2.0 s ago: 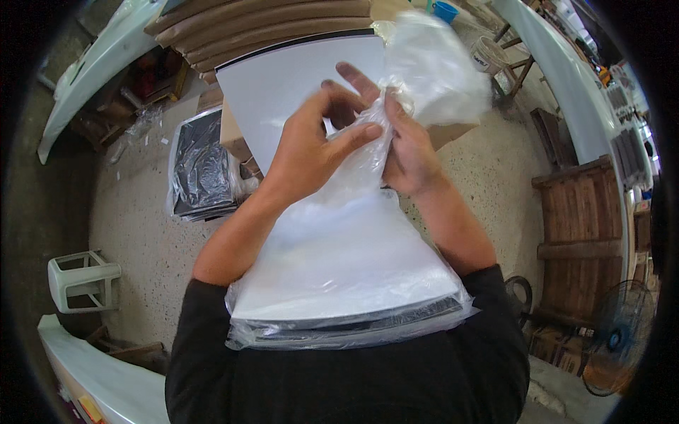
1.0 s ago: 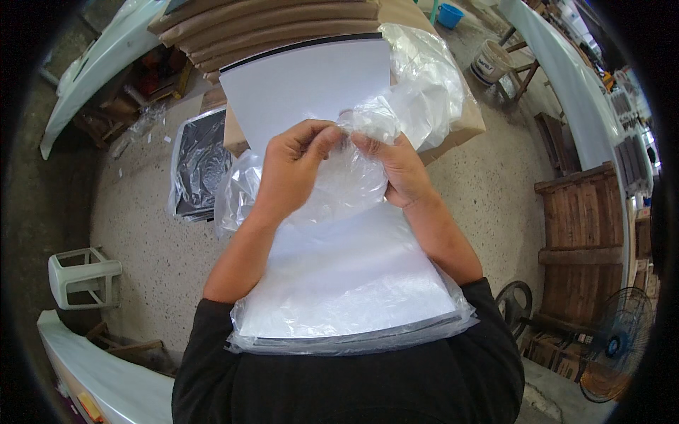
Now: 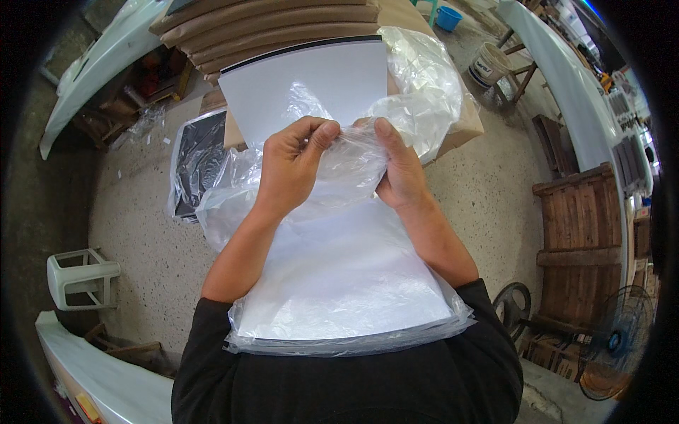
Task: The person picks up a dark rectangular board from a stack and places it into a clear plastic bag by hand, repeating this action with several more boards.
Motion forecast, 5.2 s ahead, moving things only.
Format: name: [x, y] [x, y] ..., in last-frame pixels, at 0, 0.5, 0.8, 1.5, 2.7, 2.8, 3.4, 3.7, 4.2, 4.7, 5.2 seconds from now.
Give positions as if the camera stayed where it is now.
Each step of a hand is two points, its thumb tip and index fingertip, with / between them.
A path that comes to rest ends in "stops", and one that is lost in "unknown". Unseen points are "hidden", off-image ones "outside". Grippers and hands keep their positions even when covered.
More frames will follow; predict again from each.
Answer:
black and white rectangular board: [310, 101] [310, 101] [310, 101] [310, 101] [332, 139] [329, 156] [391, 283] [331, 284] [335, 291] stops
clear plastic bag: [334, 175] [359, 200] [364, 186] [286, 148] [328, 151] [327, 164] [398, 281] [331, 288] [335, 293] stops
bunch of clear plastic bags: [401, 119] [410, 129] [430, 137] [411, 148] [371, 210] [368, 213] [387, 191] [378, 199] [411, 198] [376, 201] [363, 102]
left hand: [335, 128]/[335, 133] [330, 196]/[330, 185] [289, 202]/[298, 195] [231, 161]/[237, 128] [276, 164]/[294, 157] [249, 163]/[270, 155] [264, 193]/[267, 204] [289, 225]/[282, 217] [260, 200]/[260, 191] [319, 203]/[319, 189] [329, 135]/[323, 140]
right hand: [377, 124]/[365, 120] [405, 151]/[393, 142] [440, 143]/[422, 137] [418, 123]/[423, 110] [390, 188]/[393, 192] [392, 195]/[395, 199] [391, 201]/[388, 192] [388, 221]/[380, 209] [459, 183]/[460, 177] [437, 123]/[390, 103] [358, 121]/[348, 117]

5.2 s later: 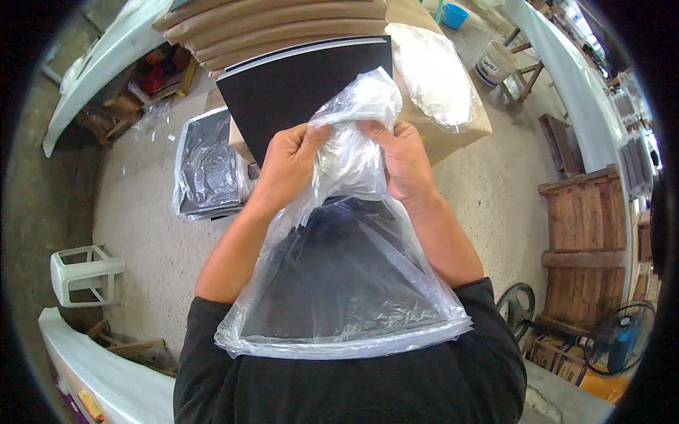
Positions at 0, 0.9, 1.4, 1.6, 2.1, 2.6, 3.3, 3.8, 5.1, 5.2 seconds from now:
black and white rectangular board: [297, 98] [297, 98] [297, 98] [297, 98] [297, 98] [297, 98] [324, 132] [344, 284] stops
clear plastic bag: [342, 164] [317, 159] [323, 159] [380, 188] [354, 166] [283, 76] [324, 135] [344, 288] stops
bunch of clear plastic bags: [371, 101] [380, 103] [416, 186] [412, 232] [394, 233] [380, 160] [379, 201] [444, 134] [382, 91] [382, 90]
left hand: [337, 134]/[330, 139] [310, 116]/[312, 125] [291, 169]/[291, 162] [296, 195]/[298, 192] [287, 179]/[304, 175] [229, 102]/[234, 75] [268, 196]/[273, 195] [293, 179]/[290, 170] [309, 101]/[311, 110] [307, 101]/[310, 111]
right hand: [366, 119]/[355, 115] [357, 113]/[345, 110] [418, 164]/[408, 143] [443, 134]/[425, 126] [446, 131]/[427, 116] [419, 73]/[420, 50] [399, 177]/[396, 185] [467, 95]/[442, 79] [354, 101]/[347, 93] [353, 99]/[346, 93]

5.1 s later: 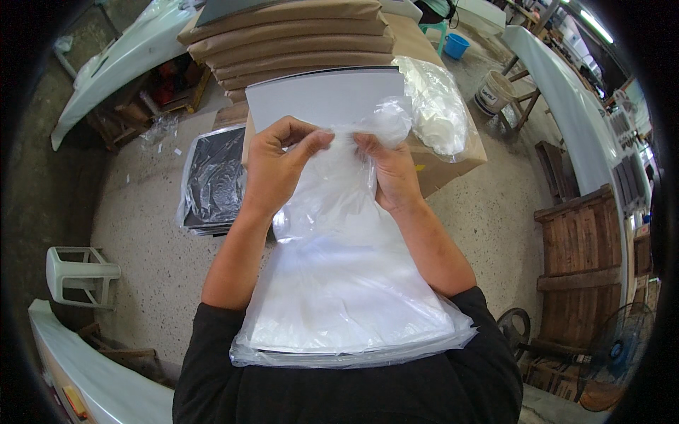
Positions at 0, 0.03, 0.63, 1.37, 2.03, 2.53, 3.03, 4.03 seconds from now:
black and white rectangular board: [327, 108] [327, 108] [327, 108] [327, 108] [347, 176] [401, 155] [355, 185] [350, 286]
clear plastic bag: [331, 180] [331, 180] [340, 206] [331, 205] [345, 208] [395, 161] [347, 190] [347, 291]
bunch of clear plastic bags: [387, 122] [387, 122] [403, 177] [434, 171] [445, 210] [384, 221] [369, 236] [490, 167]
left hand: [324, 128]/[324, 137] [322, 128]/[322, 137] [292, 207]/[314, 190] [284, 211]/[302, 197] [261, 197]/[267, 181] [265, 230]/[278, 230] [250, 188]/[267, 182] [340, 249]/[340, 233]
right hand: [362, 130]/[356, 123] [362, 129]/[355, 122] [392, 197]/[388, 183] [424, 181]/[406, 162] [440, 184]/[445, 161] [422, 197]/[407, 195] [400, 217]/[394, 210] [520, 141]/[514, 136]

